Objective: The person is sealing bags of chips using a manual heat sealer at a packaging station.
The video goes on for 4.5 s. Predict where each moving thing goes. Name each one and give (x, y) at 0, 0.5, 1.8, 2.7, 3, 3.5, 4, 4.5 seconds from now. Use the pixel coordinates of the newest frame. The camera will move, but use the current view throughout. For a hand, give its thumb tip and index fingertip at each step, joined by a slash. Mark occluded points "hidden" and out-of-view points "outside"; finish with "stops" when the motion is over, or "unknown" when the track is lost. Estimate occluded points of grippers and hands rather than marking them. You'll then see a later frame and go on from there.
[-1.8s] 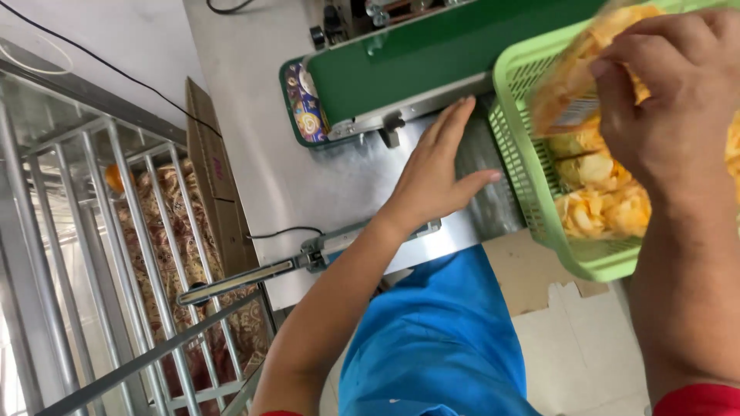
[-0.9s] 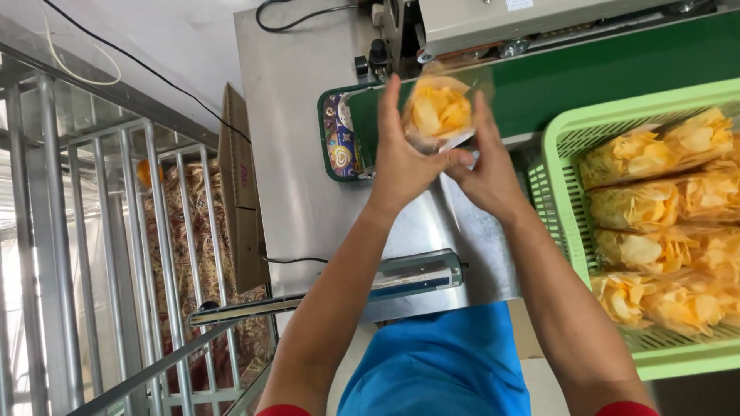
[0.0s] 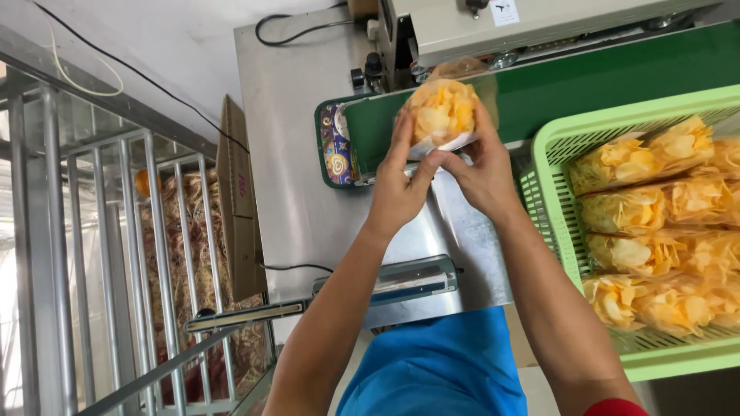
yellow bag of chips: (445, 110) (437, 100) (411, 131) (422, 144) (426, 143) (425, 147) (419, 140) (416, 148)
left hand: (439, 155)/(401, 109) (428, 136)/(409, 108) (416, 159)/(405, 152) (428, 144)/(417, 135) (428, 139)/(416, 133) (422, 132)/(412, 133) (409, 129)/(410, 124) (403, 131)/(402, 133)
right hand: (428, 155)/(474, 93) (449, 135)/(468, 95) (427, 149)/(431, 144) (428, 141)/(433, 131) (431, 134)/(436, 123) (433, 131)/(441, 96) (434, 125)/(432, 115) (433, 130)/(436, 122)

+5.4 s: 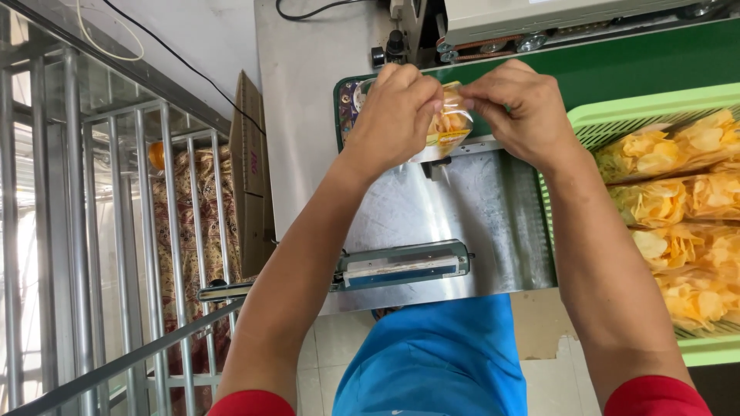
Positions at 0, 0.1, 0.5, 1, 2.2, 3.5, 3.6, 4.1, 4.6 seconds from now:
yellow bag of chips: (450, 120) (448, 121) (437, 141) (396, 204) (367, 228) stops
blue-grey heat sealer lever arm: (243, 290) (243, 290) (243, 290) (243, 290) (243, 290) (258, 290) (257, 294) (373, 304) (397, 273)
left hand: (436, 102)/(435, 105) (436, 101)/(432, 107) (422, 128)/(423, 132) (383, 205)/(381, 206) (363, 281)/(363, 284) (375, 302)/(377, 295) (374, 303)/(378, 298) (372, 305)/(378, 279) (374, 304)/(378, 279)
right hand: (464, 100)/(457, 94) (466, 101)/(458, 94) (459, 126)/(455, 117) (413, 200)/(411, 199) (386, 279)/(383, 276) (284, 301)/(272, 271) (284, 296)/(274, 278) (438, 251)/(445, 260) (437, 233)/(463, 246)

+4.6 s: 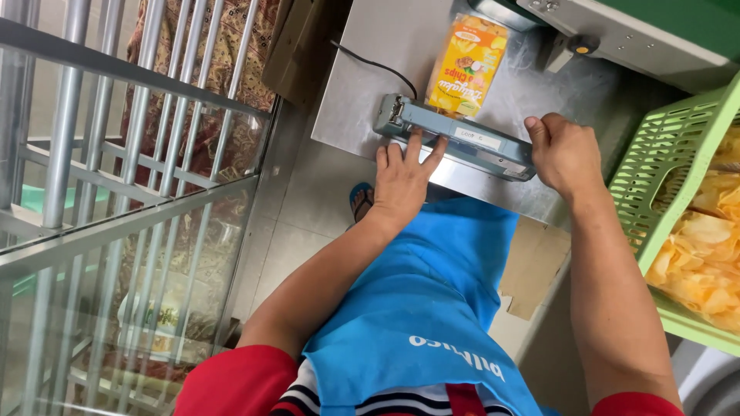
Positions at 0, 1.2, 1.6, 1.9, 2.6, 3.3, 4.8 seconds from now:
blue-grey heat sealer lever arm: (474, 136) (474, 141) (471, 140) (471, 140) (476, 138) (311, 80) (323, 80)
left hand: (416, 164)/(442, 137) (416, 161)/(445, 140) (415, 161)/(445, 139) (415, 162)/(446, 139) (418, 161)/(447, 139) (413, 169)/(419, 155) (490, 83)/(457, 40)
right hand: (531, 119)/(546, 146) (536, 123)/(533, 145) (539, 124)/(534, 144) (540, 124)/(534, 146) (554, 122)/(542, 138) (317, 108)/(314, 65) (460, 139)/(460, 136)

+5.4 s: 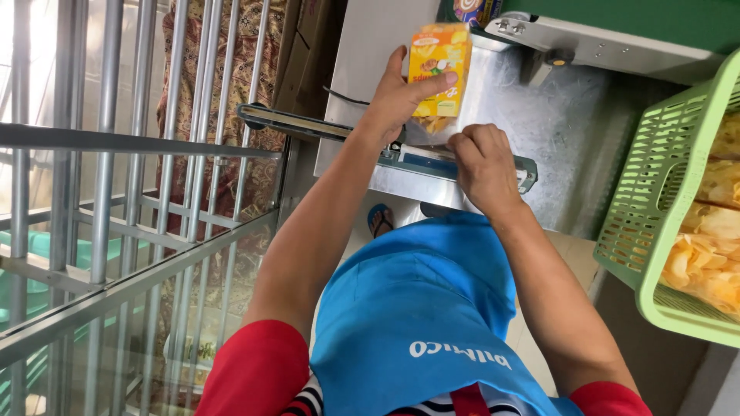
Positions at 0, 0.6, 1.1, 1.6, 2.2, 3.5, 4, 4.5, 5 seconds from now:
yellow bag of chips: (438, 75) outside hidden hidden hidden hidden hidden hidden hidden
yellow bag of chips: (703, 263) (703, 263) (703, 263) (703, 263) (710, 260) outside outside outside outside
left hand: (452, 80)/(409, 50) outside unknown
right hand: (457, 144)/(453, 141) (498, 211)/(499, 200) (504, 229)/(503, 221) (693, 210)/(709, 198) outside (630, 2)/outside (623, 5)/outside outside outside

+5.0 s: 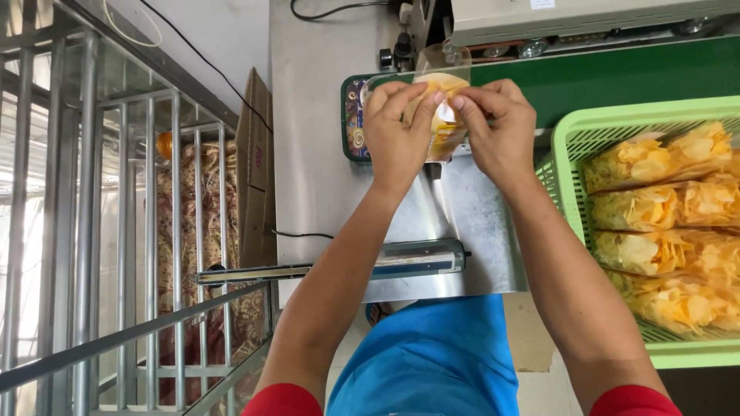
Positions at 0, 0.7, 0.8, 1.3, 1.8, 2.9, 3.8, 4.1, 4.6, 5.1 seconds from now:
yellow bag of chips: (443, 110) (446, 101) (446, 96) (447, 110) (445, 125) (441, 117) (439, 107) (436, 108) (438, 107) (443, 107)
left hand: (437, 92)/(429, 84) (444, 94)/(440, 97) (451, 102)/(439, 98) (447, 121)/(443, 119) (448, 111)/(446, 109) (441, 94)/(442, 92) (444, 104)/(436, 101) (443, 104)/(435, 101) (444, 108)/(437, 102) (448, 109)/(440, 104)
right hand: (456, 95)/(458, 83) (456, 95)/(453, 94) (457, 97)/(455, 98) (458, 119)/(459, 116) (458, 116)/(460, 111) (451, 98)/(453, 92) (460, 107)/(462, 101) (458, 110)/(461, 102) (463, 108)/(463, 107) (466, 106)/(467, 103)

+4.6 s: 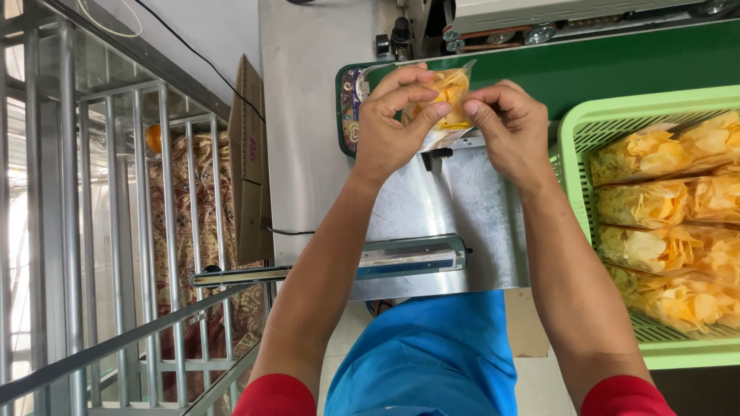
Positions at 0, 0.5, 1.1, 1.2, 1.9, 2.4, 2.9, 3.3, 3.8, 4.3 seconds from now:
yellow bag of chips: (442, 104) (447, 105) (447, 110) (446, 108) (444, 120) (437, 114) (435, 117) (439, 115) stops
left hand: (448, 104)/(440, 98) (452, 106)/(444, 100) (442, 97)/(438, 95) (437, 95)/(434, 95) (432, 90)/(432, 88) (429, 78)/(427, 76) (430, 86)/(430, 83) (443, 99)/(437, 92) (443, 98)/(430, 87) (432, 90)/(434, 85)
right hand: (467, 103)/(468, 102) (471, 102)/(472, 98) (470, 104)/(480, 72) (480, 98)/(486, 55) (461, 100)/(461, 81) (462, 79)/(480, 60) (460, 85)/(475, 74) (449, 102)/(452, 98) (450, 99)/(479, 52) (457, 88)/(461, 78)

